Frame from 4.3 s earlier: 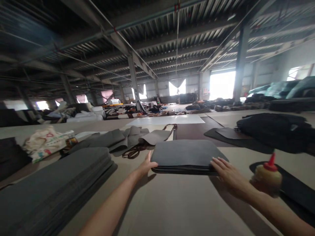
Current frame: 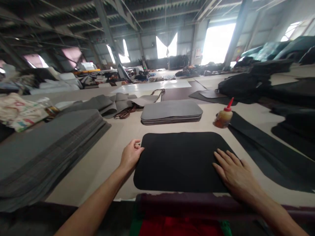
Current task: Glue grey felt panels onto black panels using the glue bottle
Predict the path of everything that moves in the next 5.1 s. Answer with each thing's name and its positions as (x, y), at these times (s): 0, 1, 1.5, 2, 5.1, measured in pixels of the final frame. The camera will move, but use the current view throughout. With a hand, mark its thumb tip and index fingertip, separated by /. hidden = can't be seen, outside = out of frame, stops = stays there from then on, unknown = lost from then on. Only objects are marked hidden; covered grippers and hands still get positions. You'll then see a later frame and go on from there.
glue bottle with red nozzle: (224, 117) (224, 117) (214, 124) (200, 135) (155, 171)
left hand: (143, 148)/(141, 142) (195, 178)/(198, 165) unknown
right hand: (222, 167)/(214, 161) (237, 125)/(238, 122) unknown

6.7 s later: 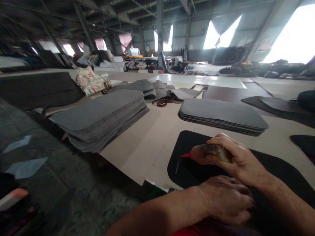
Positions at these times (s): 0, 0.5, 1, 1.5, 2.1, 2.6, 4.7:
glue bottle with red nozzle: (207, 154) (202, 134) (203, 133) (202, 135) (203, 134) (204, 132) outside
left hand: (253, 215)/(252, 209) (257, 219)/(250, 209) (254, 217)/(251, 208) (255, 216)/(251, 207) (255, 217)/(251, 208) (254, 216)/(250, 207) (243, 194)/(237, 180)
right hand: (209, 155)/(207, 147) (203, 134)/(203, 128) (203, 134)/(204, 127) (206, 136)/(206, 132) (204, 135)/(207, 132) (207, 134)/(205, 129) unknown

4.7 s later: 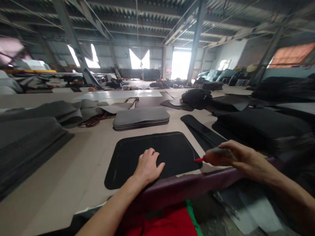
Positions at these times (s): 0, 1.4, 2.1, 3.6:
glue bottle with red nozzle: (217, 157) (135, 160) (132, 142) (152, 147)
left hand: (163, 163)/(160, 156) (103, 173)/(112, 163) stops
right hand: (224, 161)/(218, 151) (137, 161)/(135, 156) (134, 142)/(133, 138) (152, 144)/(154, 139)

